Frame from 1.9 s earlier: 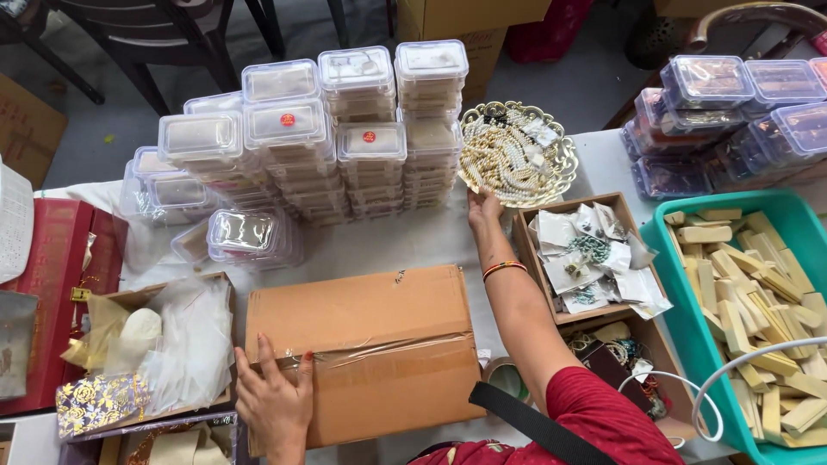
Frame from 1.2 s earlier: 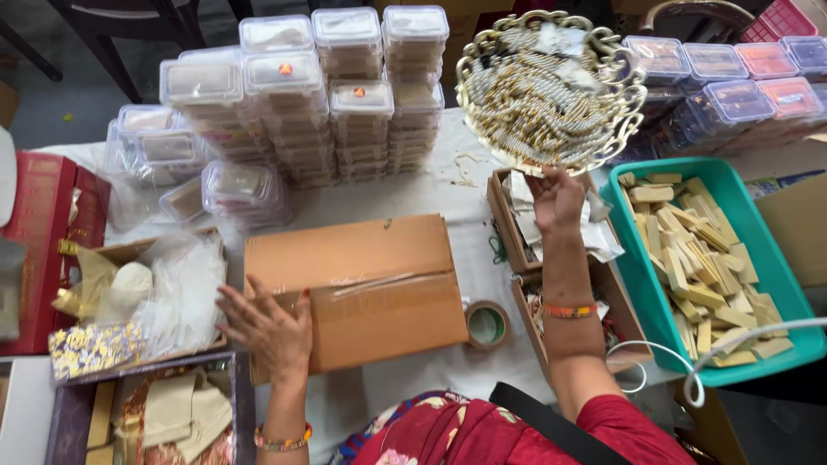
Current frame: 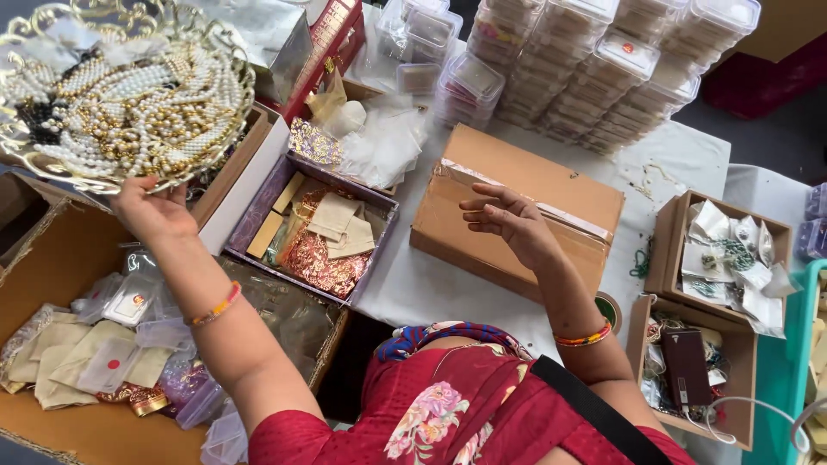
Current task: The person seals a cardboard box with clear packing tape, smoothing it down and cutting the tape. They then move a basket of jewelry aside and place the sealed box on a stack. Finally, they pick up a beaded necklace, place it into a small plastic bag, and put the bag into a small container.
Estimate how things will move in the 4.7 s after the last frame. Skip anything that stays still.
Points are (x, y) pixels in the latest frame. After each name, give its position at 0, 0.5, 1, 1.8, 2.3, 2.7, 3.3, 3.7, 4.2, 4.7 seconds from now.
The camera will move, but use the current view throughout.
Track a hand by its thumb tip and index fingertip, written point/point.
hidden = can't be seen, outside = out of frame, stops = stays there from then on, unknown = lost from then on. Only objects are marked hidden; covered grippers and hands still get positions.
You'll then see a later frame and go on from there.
gold tray of pearl necklaces: (123, 93) (168, 118) (243, 133) stops
bunch of loose cream beads: (650, 178) (650, 178) (650, 178) (650, 178) (655, 170) (655, 163) (637, 158) (645, 165) (626, 164) (625, 172)
left hand: (152, 179)/(127, 163) (158, 167)/(152, 172) (256, 108)/(200, 137) (498, 152)/(480, 119) (500, 148)/(486, 113) (496, 153)/(480, 120) (496, 153)/(479, 122) (499, 150)/(481, 119) stops
right hand: (492, 206)/(477, 187) (521, 209)/(509, 192) (656, 261)/(653, 248) (645, 175)/(666, 171) (637, 154)/(672, 143) (660, 122)/(697, 121) (644, 131)/(645, 124) (648, 124)/(680, 120) (633, 136)/(634, 128) (625, 143)/(643, 132)

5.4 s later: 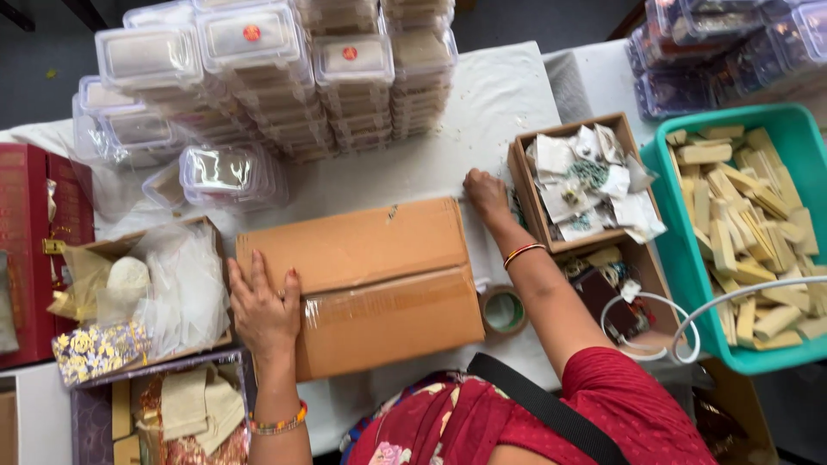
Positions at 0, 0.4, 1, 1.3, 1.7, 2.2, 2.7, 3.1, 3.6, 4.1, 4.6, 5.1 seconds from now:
taped brown cardboard box: (358, 284) (358, 284) (360, 312) (357, 293) (361, 298) (360, 300) (367, 304) (359, 309) (365, 291) (392, 303) (635, 180) (662, 2)
bunch of loose cream beads: (479, 185) (573, 179) hidden hidden hidden hidden hidden hidden hidden hidden hidden hidden
left hand: (292, 273)/(256, 251) (291, 278)/(255, 258) (271, 295)/(228, 277) (268, 314)/(239, 296) (271, 315)/(247, 301) (271, 318)/(245, 303) (243, 322)/(266, 300) (248, 306)/(270, 292) (267, 303)/(292, 289) (273, 332)/(295, 303) (434, 200)/(427, 178) (490, 53)/(478, 38)
right hand: (470, 173)/(476, 180) (554, 170)/(562, 174) (441, 281)/(467, 242) (503, 258)/(524, 240) (544, 261)/(560, 255) (543, 262)/(561, 260) (509, 285)/(512, 265) (449, 376)/(470, 303) (478, 280)/(484, 238) (534, 289)/(527, 230) (765, 203)/(772, 167) (771, 36)/(780, 18)

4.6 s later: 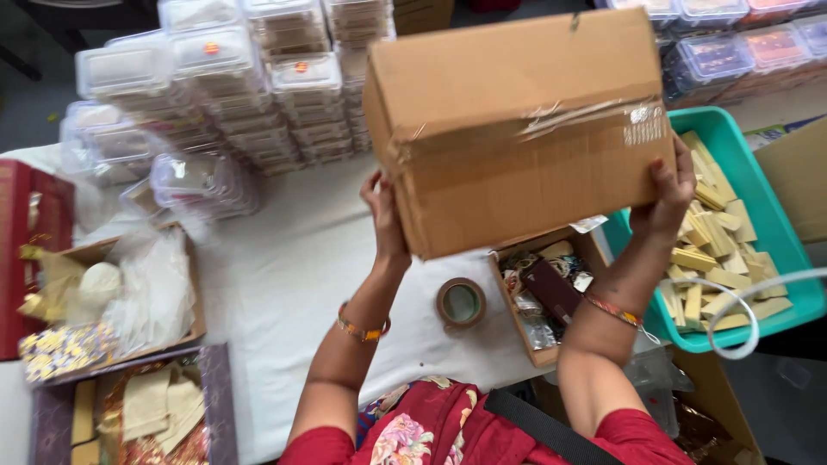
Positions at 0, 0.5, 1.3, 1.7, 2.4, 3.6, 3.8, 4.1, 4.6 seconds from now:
taped brown cardboard box: (519, 132) (540, 15) (495, 65) (489, 72) (486, 84) (483, 111) stops
short stack of clear plastic containers: (203, 185) (203, 185) (203, 185) (203, 185) (203, 185) (203, 185) (203, 185) (203, 185) (185, 201)
left hand: (377, 184)/(376, 171) (425, 63)/(418, 55) (411, 99)/(406, 96) (418, 131)/(415, 134) (443, 160)/(411, 150) (130, 412)/(135, 385) (121, 418)/(129, 386) (89, 410)/(100, 379) (182, 251)/(150, 225)
right hand: (658, 158)/(664, 130) (653, 28)/(661, 15) (579, 73)/(584, 60) (569, 76)/(577, 64) (557, 86)/(586, 77) (346, 405)/(344, 376) (355, 399)/(355, 361) (386, 382)/(390, 340) (430, 324)/(434, 283)

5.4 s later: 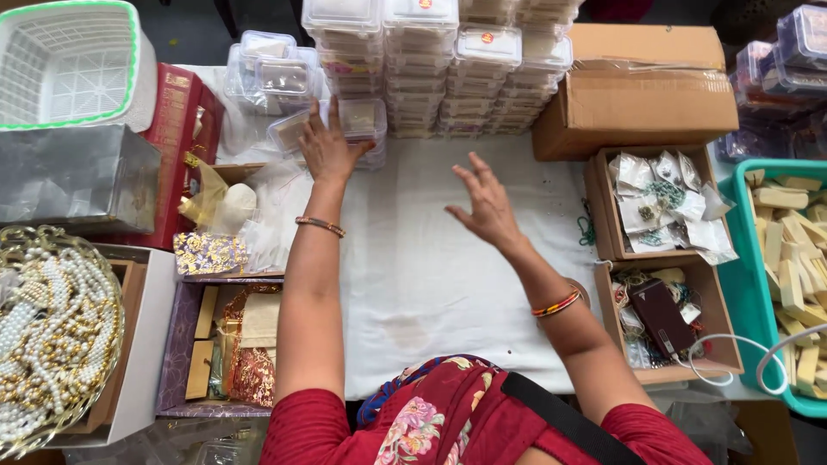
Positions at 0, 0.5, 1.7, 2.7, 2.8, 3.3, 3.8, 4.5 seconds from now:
short stack of clear plastic containers: (357, 130) (374, 147) stops
cream beaded necklace: hidden (616, 259) (675, 277) (481, 252) (480, 247) (480, 254) (461, 269) (475, 262)
left hand: (373, 145)/(333, 97) (374, 222)/(346, 198) (420, 259)/(400, 237) (432, 276)/(430, 263) (446, 279)/(444, 267) (451, 267)/(439, 261) (465, 254)/(465, 251) (401, 290)/(387, 278)
right hand: (449, 207)/(460, 164) (600, 270)/(608, 265) (698, 266)/(701, 263) (494, 275)/(501, 261) (488, 276)/(497, 268) (486, 274)/(500, 265) (486, 238)/(480, 245) (496, 242)/(491, 238)

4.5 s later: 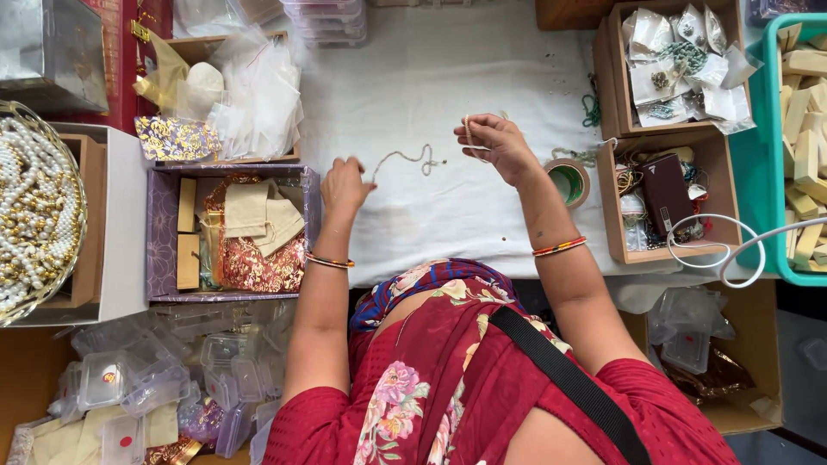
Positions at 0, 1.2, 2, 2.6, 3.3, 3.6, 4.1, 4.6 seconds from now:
cream beaded necklace: (452, 149) (445, 151) (421, 125) (431, 168) (460, 173) (455, 175) (434, 174) (448, 168)
left hand: (374, 183)/(359, 170) (455, 139)/(455, 126) (345, 108)/(348, 109) (398, 161)/(398, 163) (416, 154)/(427, 148) (421, 157)/(423, 177) (404, 129)/(416, 127) (436, 161)/(449, 169)
right hand: (475, 122)/(471, 119) (453, 131)/(461, 122) (502, 134)/(490, 141) (465, 162)/(471, 125) (427, 172)/(433, 171) (429, 171)/(446, 172) (418, 182)/(420, 190) (451, 150)/(450, 160)

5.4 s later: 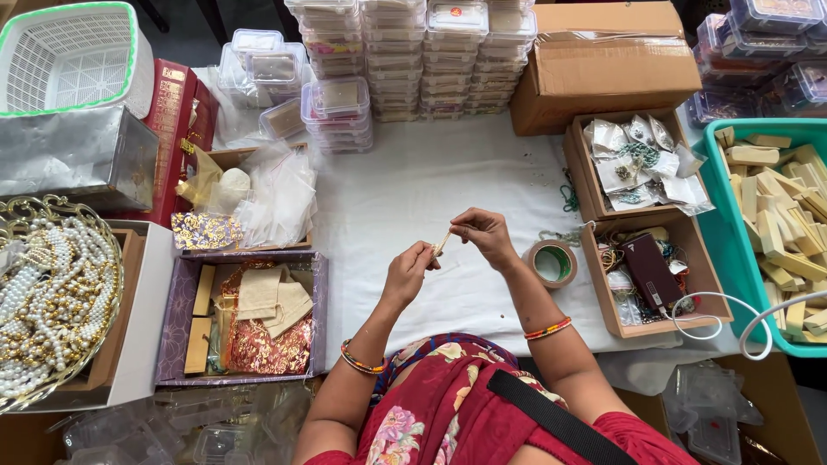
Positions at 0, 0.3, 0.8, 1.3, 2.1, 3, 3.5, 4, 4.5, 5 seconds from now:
cream beaded necklace: (439, 245) (419, 242) (415, 244) (427, 251) (426, 250) (428, 264) (462, 265) (459, 260) (453, 263) (436, 250)
small clear plastic zip bag: hidden hidden hidden hidden hidden hidden (309, 182) (397, 248) (406, 234) (423, 233)
left hand: (430, 247)/(438, 258) (411, 229)/(424, 238) (412, 242)/(422, 242) (422, 245)/(431, 252) (437, 252)/(431, 255) (408, 230)/(390, 216) (338, 202)/(336, 191) (385, 237)/(385, 228) (415, 249)/(413, 249) (422, 234)/(411, 229)
right hand: (451, 231)/(450, 227) (432, 246)/(430, 246) (424, 262)/(423, 259) (426, 272)/(423, 269) (432, 259)/(424, 249) (436, 251)/(424, 243) (466, 254)/(456, 248) (463, 249)/(452, 244) (458, 248)/(447, 247) (436, 234)/(431, 233)

